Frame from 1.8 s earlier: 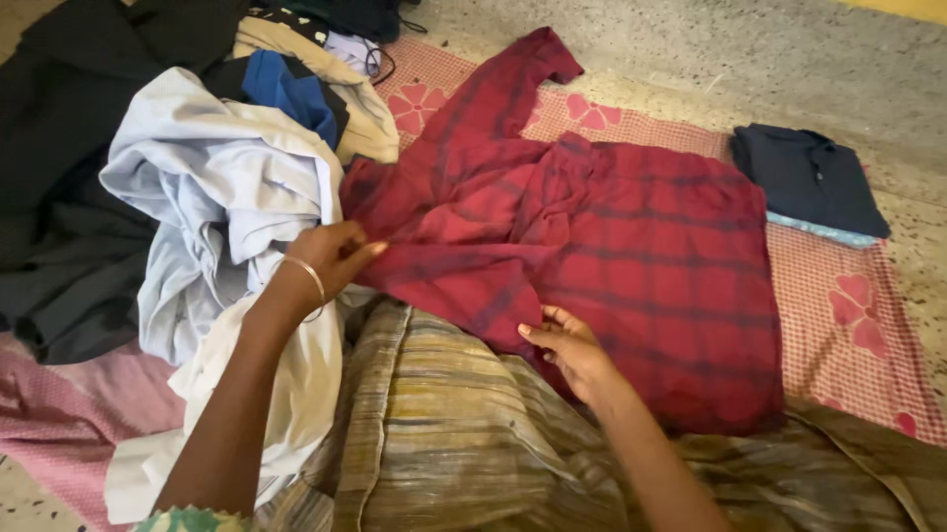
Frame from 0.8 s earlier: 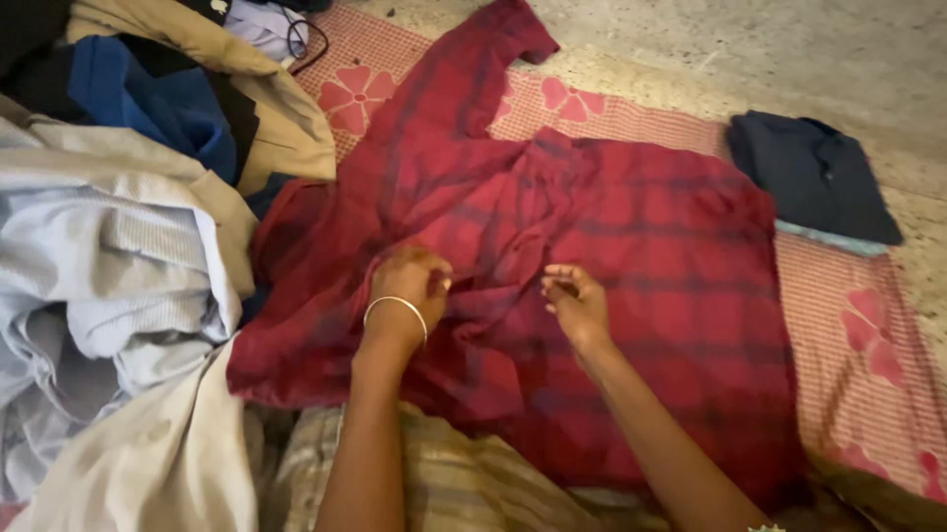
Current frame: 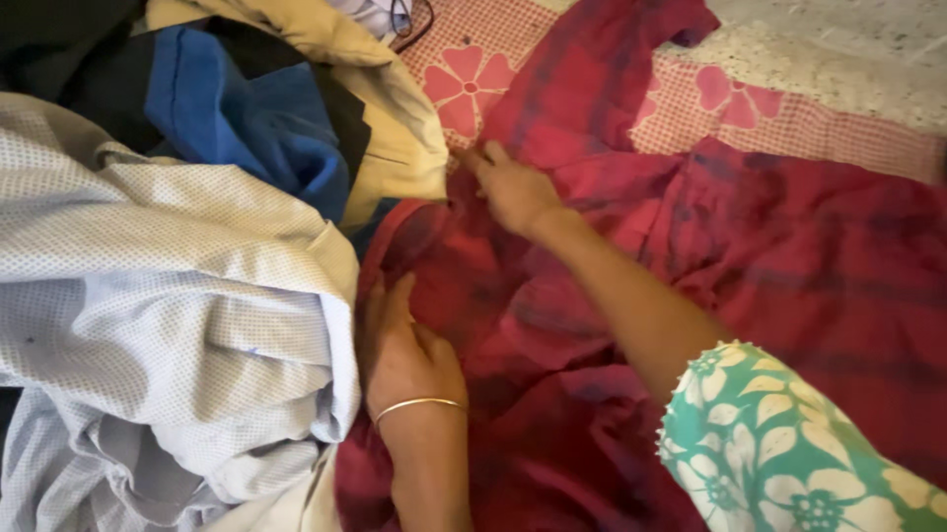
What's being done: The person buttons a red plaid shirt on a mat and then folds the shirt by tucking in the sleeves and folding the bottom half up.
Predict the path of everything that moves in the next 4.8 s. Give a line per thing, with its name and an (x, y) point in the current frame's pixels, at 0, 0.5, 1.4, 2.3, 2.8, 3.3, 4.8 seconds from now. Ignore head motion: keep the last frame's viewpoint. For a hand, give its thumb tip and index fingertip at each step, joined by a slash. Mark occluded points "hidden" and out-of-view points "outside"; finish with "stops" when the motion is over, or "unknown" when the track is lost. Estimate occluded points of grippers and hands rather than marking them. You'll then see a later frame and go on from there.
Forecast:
red plaid shirt: (710, 325) (697, 326) (686, 308) (705, 335) (736, 360) (692, 344) (686, 354)
left hand: (416, 323)/(406, 279) (405, 315)/(401, 281) (458, 323)/(395, 262) (564, 374)/(552, 372) (534, 357)/(524, 351) (717, 386)/(713, 353) (713, 462)/(717, 382)
right hand: (493, 196)/(465, 155) (481, 182)/(470, 172) (475, 148)/(492, 80) (721, 243)/(727, 248) (691, 224)/(680, 199) outside outside

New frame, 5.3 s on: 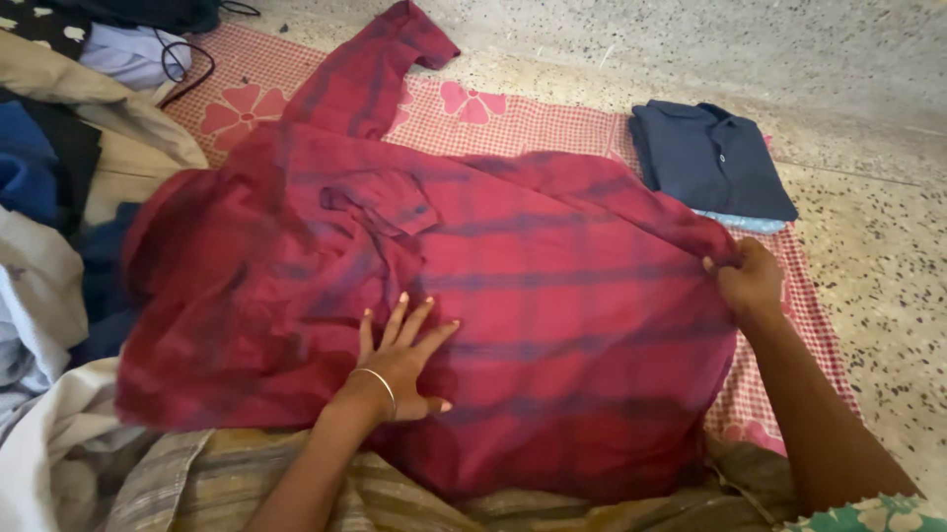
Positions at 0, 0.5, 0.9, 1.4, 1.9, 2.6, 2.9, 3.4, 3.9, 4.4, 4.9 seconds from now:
red plaid shirt: (451, 296) (455, 292) (443, 287) (442, 285) (441, 263) (467, 255) (477, 262) (504, 265) (505, 276) (492, 275) (485, 264)
left hand: (442, 414)/(455, 322) (448, 358)/(448, 313) (343, 192)/(340, 174) (293, 136)/(265, 115) (339, 116)/(308, 70) (515, 335)/(515, 270) (515, 381)/(518, 317) (540, 504)/(547, 389) (541, 467)/(512, 444) (519, 471)/(518, 387) (514, 473)/(518, 373)
right hand: (710, 262)/(725, 261) (694, 290)/(732, 263) (637, 200)/(653, 172) (606, 199)/(619, 175) (650, 162)/(684, 147) (616, 291)/(626, 256) (725, 332)/(730, 318) (701, 483)/(693, 460) (716, 495)/(717, 450) (655, 485)/(662, 386) (666, 360)/(696, 335)

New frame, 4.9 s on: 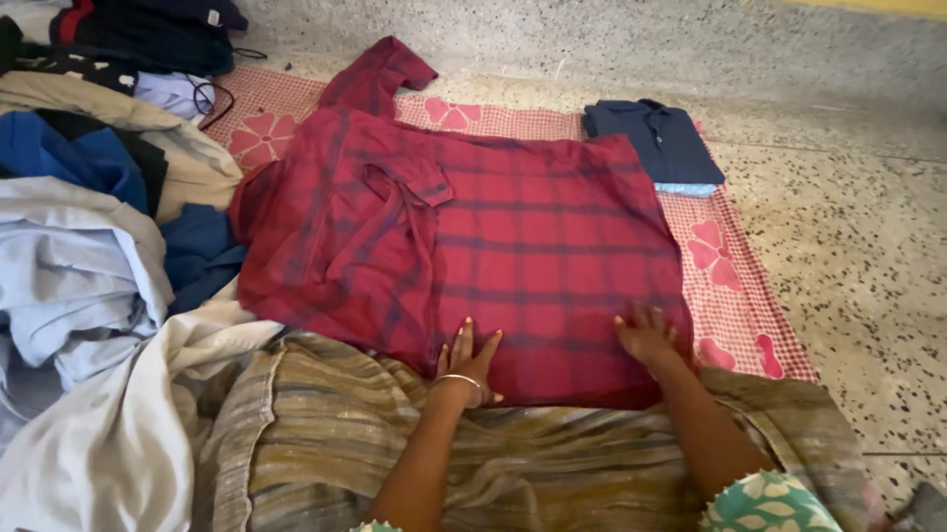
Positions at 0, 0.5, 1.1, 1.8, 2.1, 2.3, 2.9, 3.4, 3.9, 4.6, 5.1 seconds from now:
left hand: (500, 403)/(497, 330) (499, 389)/(495, 344) (268, 300)/(254, 289) (316, 329)/(293, 314) (295, 316)/(281, 306) (282, 313)/(266, 318) (256, 334)/(245, 342) (353, 286)/(350, 271) (383, 295)/(378, 280) (365, 293)/(351, 274) (326, 274)/(322, 265)
right hand: (613, 317)/(636, 298) (507, 348)/(526, 306) (504, 372)/(520, 324) (397, 375)/(402, 344) (405, 371)/(402, 343) (402, 359)/(417, 330) (432, 326)/(445, 338) (434, 321)/(449, 307) (432, 255)/(429, 227) (433, 119)/(446, 59) (368, 298)/(350, 283)

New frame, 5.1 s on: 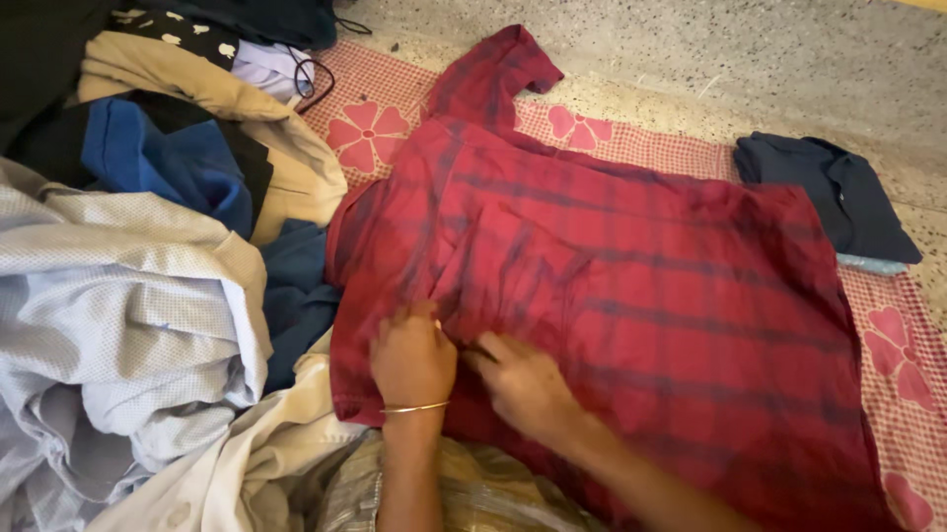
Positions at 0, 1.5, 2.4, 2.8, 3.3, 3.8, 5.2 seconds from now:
red plaid shirt: (599, 303) (572, 298) (570, 290) (556, 281) (546, 287) (570, 305) (576, 297)
left hand: (436, 327)/(431, 313) (435, 342)/(422, 322) (418, 346)/(372, 339) (401, 377)/(376, 371) (355, 324)/(338, 313) (379, 333)/(357, 325) (367, 290)/(335, 271)
right hand: (492, 374)/(471, 351) (459, 405)/(451, 375) (468, 254)/(474, 232) (471, 219)/(475, 202) (454, 288)/(454, 242) (511, 381)/(509, 340) (511, 383)/(511, 341)

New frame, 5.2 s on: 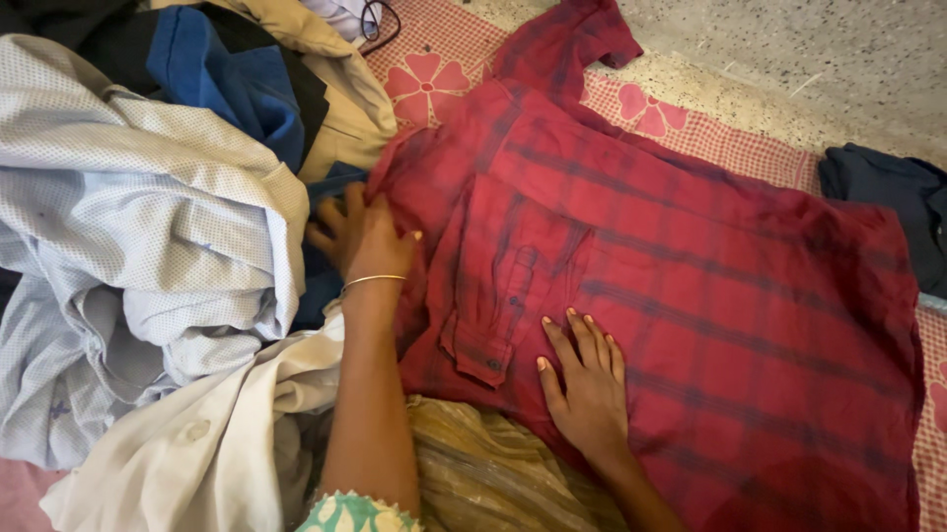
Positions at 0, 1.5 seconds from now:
red plaid shirt: (629, 288) (651, 339)
left hand: (413, 238)/(383, 212) (384, 398)/(376, 373)
right hand: (543, 363)/(551, 320) (593, 412)/(601, 387)

